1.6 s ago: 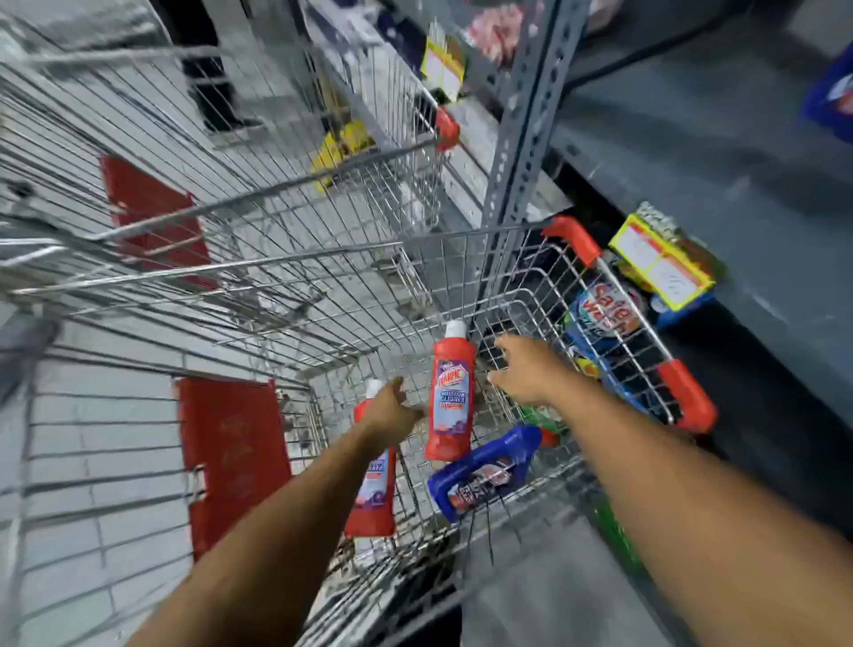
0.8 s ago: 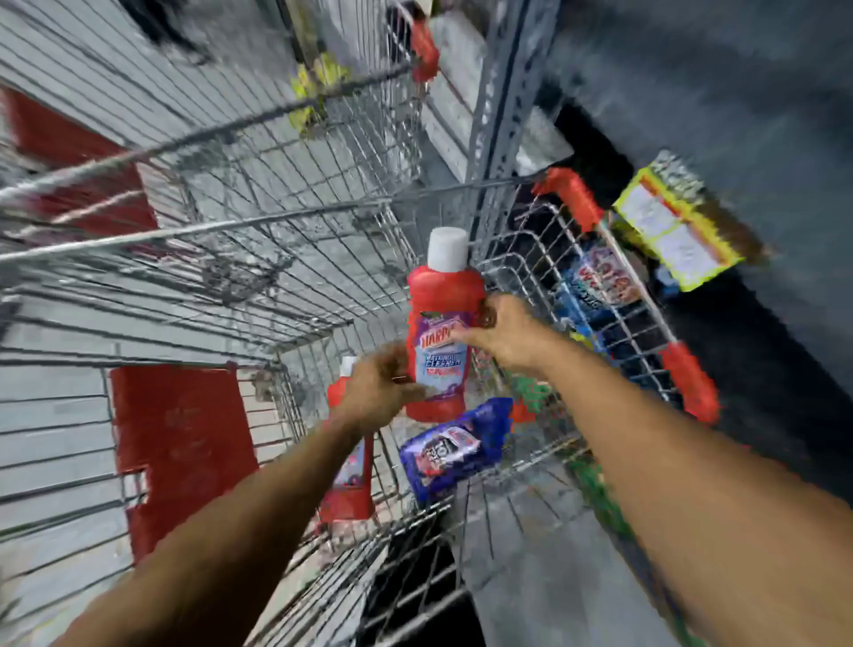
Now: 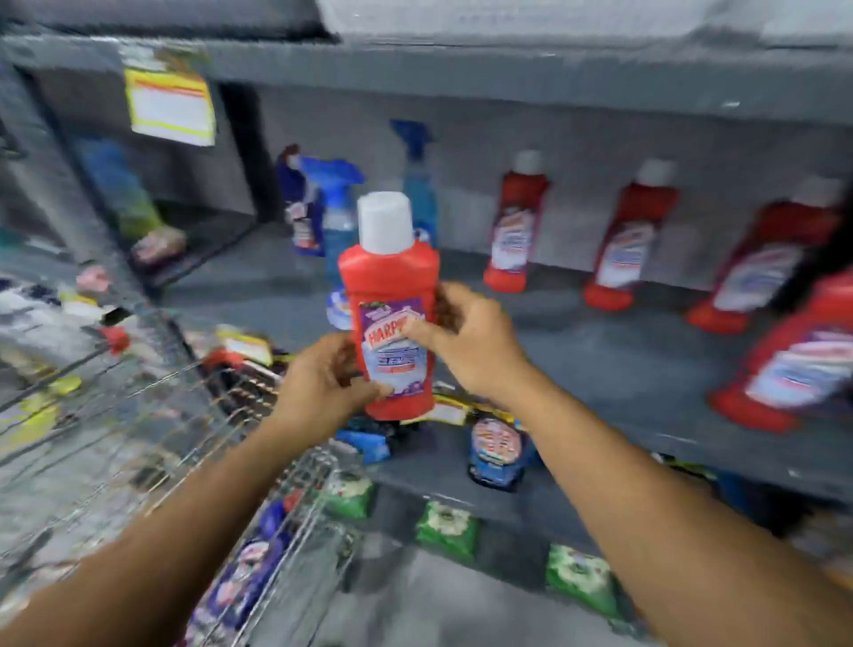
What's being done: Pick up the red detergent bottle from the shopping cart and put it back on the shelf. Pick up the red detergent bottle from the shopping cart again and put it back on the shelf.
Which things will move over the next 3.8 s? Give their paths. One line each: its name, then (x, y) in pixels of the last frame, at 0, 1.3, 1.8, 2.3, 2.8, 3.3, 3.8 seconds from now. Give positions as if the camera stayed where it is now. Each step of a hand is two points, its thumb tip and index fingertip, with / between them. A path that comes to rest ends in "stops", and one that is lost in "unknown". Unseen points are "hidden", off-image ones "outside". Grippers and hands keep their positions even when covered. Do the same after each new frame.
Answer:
red Harpic bottle with white cap: (392, 317) hidden hidden hidden hidden hidden (685, 314)
red Harpic bottle with white cap: (148, 637) (148, 637) (138, 628) (150, 621) (72, 458) (164, 348) (551, 313)
left hand: (388, 397)/(380, 350) (97, 542)/(73, 539) outside (160, 635)/(153, 638) (89, 502)/(87, 482) (178, 400)/(178, 371) (526, 354)/(529, 317)
right hand: (405, 327)/(403, 304) (270, 408)/(265, 389) (129, 588)/(139, 580) (133, 596)/(145, 580) (62, 429)/(72, 403) (160, 314)/(165, 265) (556, 290)/(581, 247)

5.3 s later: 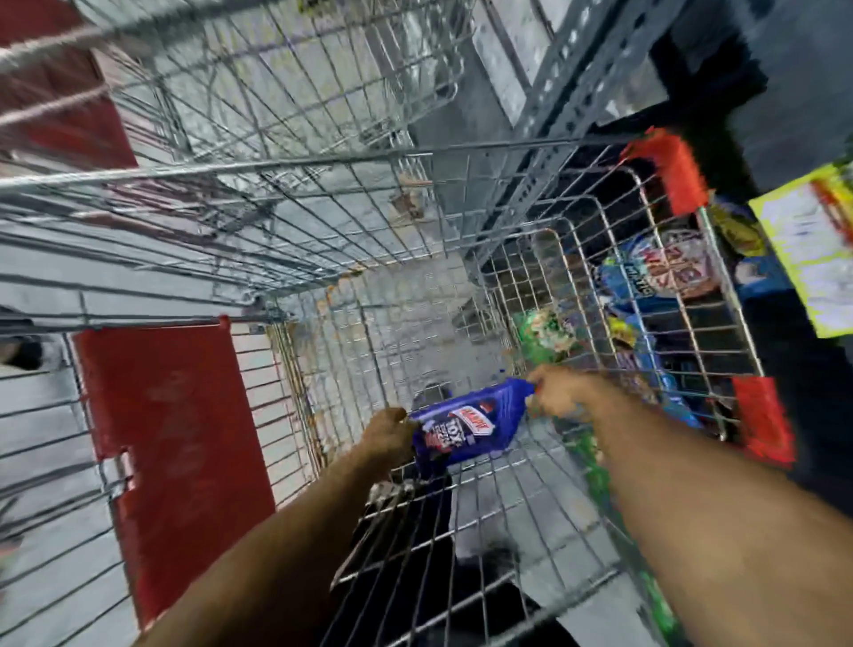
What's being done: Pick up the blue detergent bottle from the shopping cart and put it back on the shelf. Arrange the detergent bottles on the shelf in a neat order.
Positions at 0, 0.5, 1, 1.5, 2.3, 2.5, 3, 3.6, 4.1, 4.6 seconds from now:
blue Harpic bottle with red cap: (467, 424) (521, 371) hidden outside outside outside outside stops
left hand: (415, 424)/(419, 429) (447, 431)/(452, 382) outside outside outside outside outside outside outside outside
right hand: (529, 403)/(532, 404) (606, 305)/(604, 267) unknown

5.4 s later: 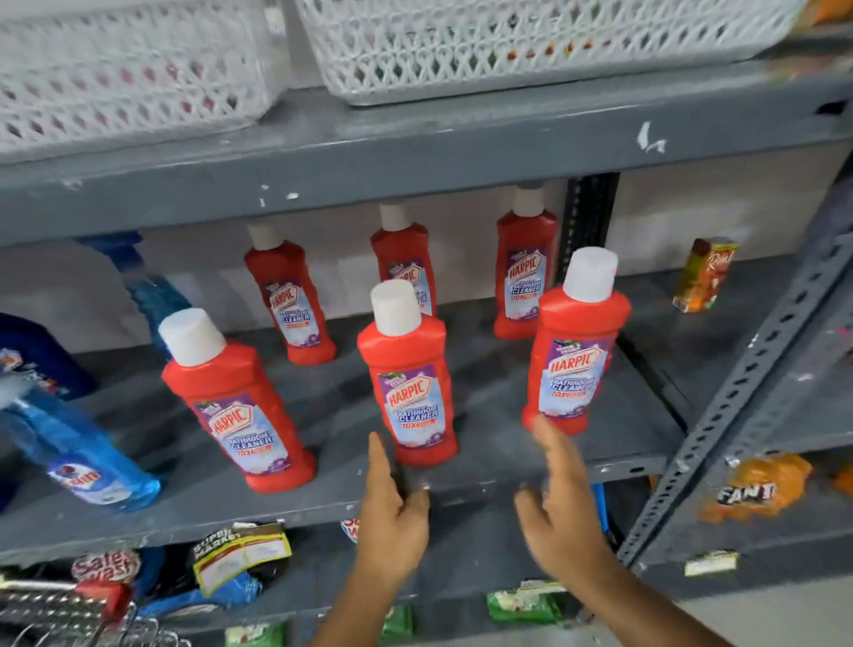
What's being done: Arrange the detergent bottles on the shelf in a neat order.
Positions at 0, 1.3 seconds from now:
left hand: (413, 496)/(376, 432) (420, 488)/(418, 430)
right hand: (522, 488)/(531, 418) (462, 465)/(454, 396)

